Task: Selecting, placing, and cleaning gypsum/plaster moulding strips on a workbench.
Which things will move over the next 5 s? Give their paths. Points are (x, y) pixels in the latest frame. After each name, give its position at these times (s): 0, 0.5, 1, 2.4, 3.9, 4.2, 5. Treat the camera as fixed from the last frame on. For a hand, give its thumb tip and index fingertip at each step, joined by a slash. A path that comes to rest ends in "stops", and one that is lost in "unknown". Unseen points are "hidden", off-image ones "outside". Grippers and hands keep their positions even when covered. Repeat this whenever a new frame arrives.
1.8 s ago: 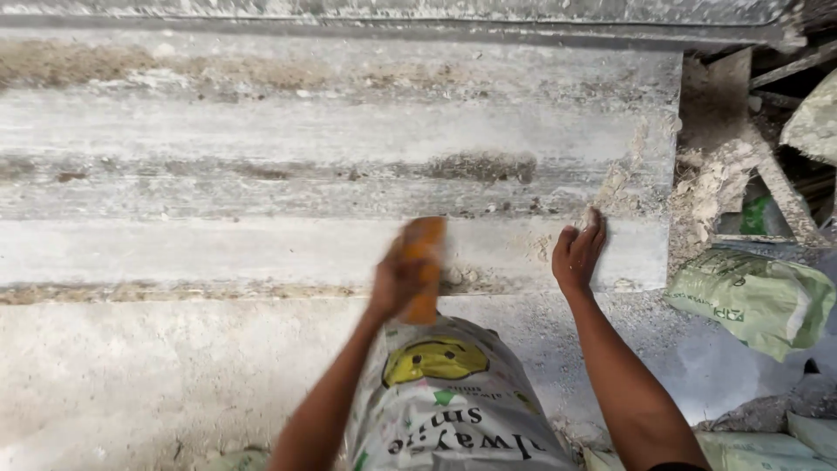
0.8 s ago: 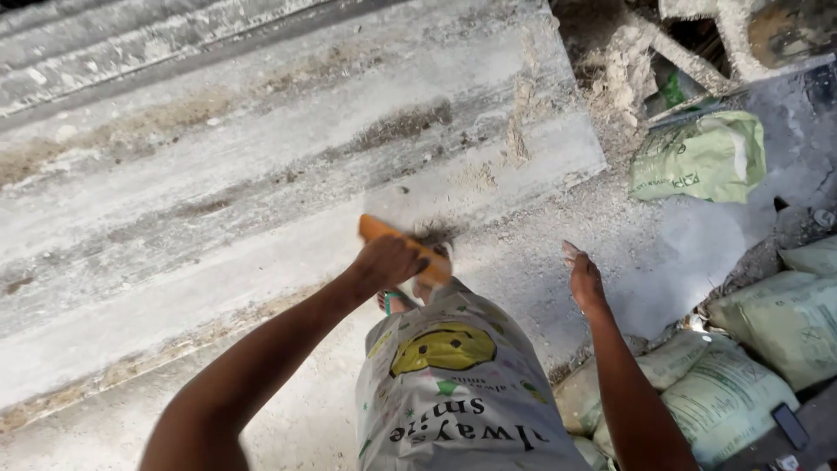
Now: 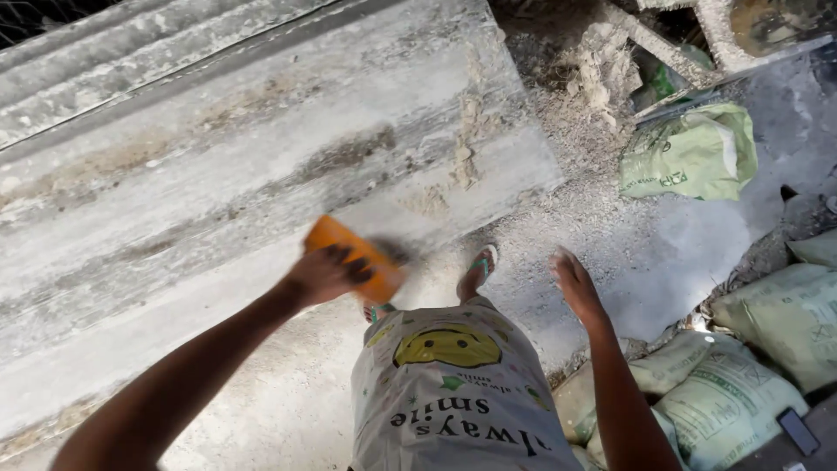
orange plastic scraper: (354, 259) (536, 172) (511, 185) (384, 114) (377, 149) (342, 299) outside
left hand: (361, 278)/(376, 268) (539, 191)/(538, 188) (514, 207)/(522, 195) (388, 110)/(372, 103) (378, 150)/(359, 146) (331, 298)/(293, 296) outside
right hand: (558, 260)/(556, 249) (568, 215)/(560, 214) (575, 205)/(570, 202) (545, 129)/(542, 122) (532, 125)/(530, 129) (526, 142)/(534, 136) (222, 395)/(218, 388)

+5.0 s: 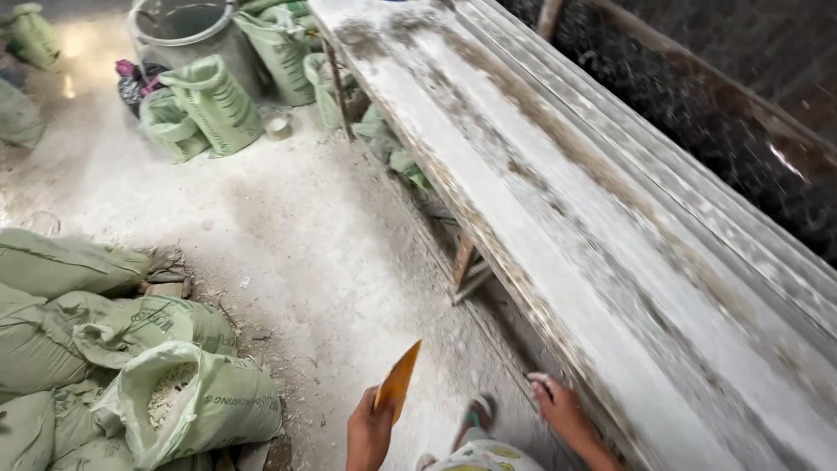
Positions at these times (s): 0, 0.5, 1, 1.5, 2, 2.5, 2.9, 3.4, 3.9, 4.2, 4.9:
orange plastic scraper: (398, 381) (324, 277) (316, 148) (294, 80) (308, 32) (332, 17) outside (386, 4) (397, 10) outside outside
long green grooved mould: (654, 164) (654, 164) (654, 164) (654, 164) (654, 164) (654, 164) (654, 164) (654, 164) (654, 164) (654, 164) (551, 43)
left hand: (391, 401)/(388, 389) (322, 288)/(316, 287) (305, 149)/(304, 148) (286, 75)/(284, 71) (300, 29)/(298, 32) (321, 11)/(322, 15) outside outside/(378, 4) (387, 3)/(388, 16) outside (485, 19)/(493, 2)
right hand: (537, 386)/(533, 377) (428, 235)/(431, 242) (349, 143)/(339, 159) (327, 60)/(325, 76) (343, 57)/(341, 68) (380, 46)/(381, 57) (396, 35)/(394, 45) (393, 14)/(401, 16) (408, 24)/(418, 25) (442, 64)/(453, 67) (443, 64)/(457, 68)

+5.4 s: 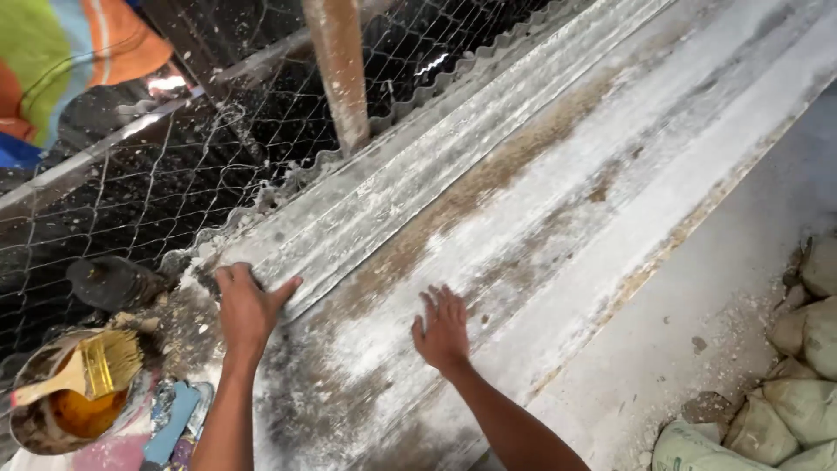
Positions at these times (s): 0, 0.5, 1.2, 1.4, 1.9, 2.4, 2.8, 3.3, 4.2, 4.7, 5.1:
long green grooved mould: (464, 137) (568, 115) (584, 185) (605, 210) (607, 268) (600, 259) (599, 261) (584, 274) (612, 269) stops
long brown patterned mould: hidden (515, 127) (515, 127) (515, 127) (515, 127) (515, 127) (515, 127) (515, 127) (515, 127) (515, 127) (494, 76)
left hand: (298, 280)/(253, 280) (330, 339)/(308, 342) (380, 447)/(368, 437) (367, 469)/(357, 456) outside outside outside outside (367, 278)/(338, 262) (363, 198)/(327, 169) (362, 196)/(322, 174)
right hand: (419, 315)/(427, 288) (551, 148)/(554, 145) (578, 178)/(589, 159) (586, 208)/(603, 190) (601, 276)/(614, 261) (600, 260)/(620, 263) (591, 287)/(630, 280) (585, 299)/(617, 290) (532, 206)/(528, 189) (478, 177)/(475, 143) (479, 172)/(475, 143)

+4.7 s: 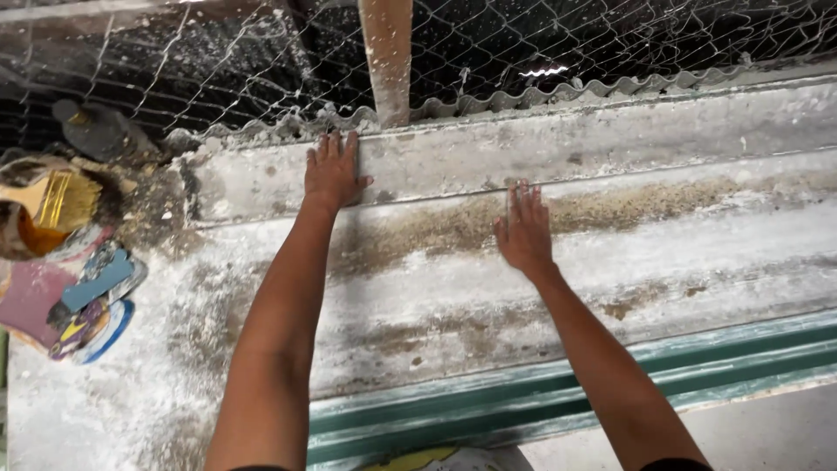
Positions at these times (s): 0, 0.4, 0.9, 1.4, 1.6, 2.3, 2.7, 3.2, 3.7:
long brown patterned mould: (523, 147) (529, 149) (587, 177) (610, 250) (563, 266) (573, 272) (574, 278) (508, 289) (484, 287)
left hand: (370, 178)/(350, 131) (370, 175)/(342, 133) (369, 205)/(361, 190) (367, 329)/(375, 322) (333, 335)/(325, 333) (365, 349)/(366, 307) (361, 359)/(361, 316) (325, 353)/(314, 316) (171, 339)/(151, 344)
right hand: (496, 219)/(515, 184) (500, 216)/(515, 184) (587, 200)/(590, 189) (620, 253)/(613, 259) (581, 282)/(578, 289) (593, 294)/(569, 306) (585, 300)/(569, 313) (591, 302)/(586, 320) (526, 276)/(539, 291)

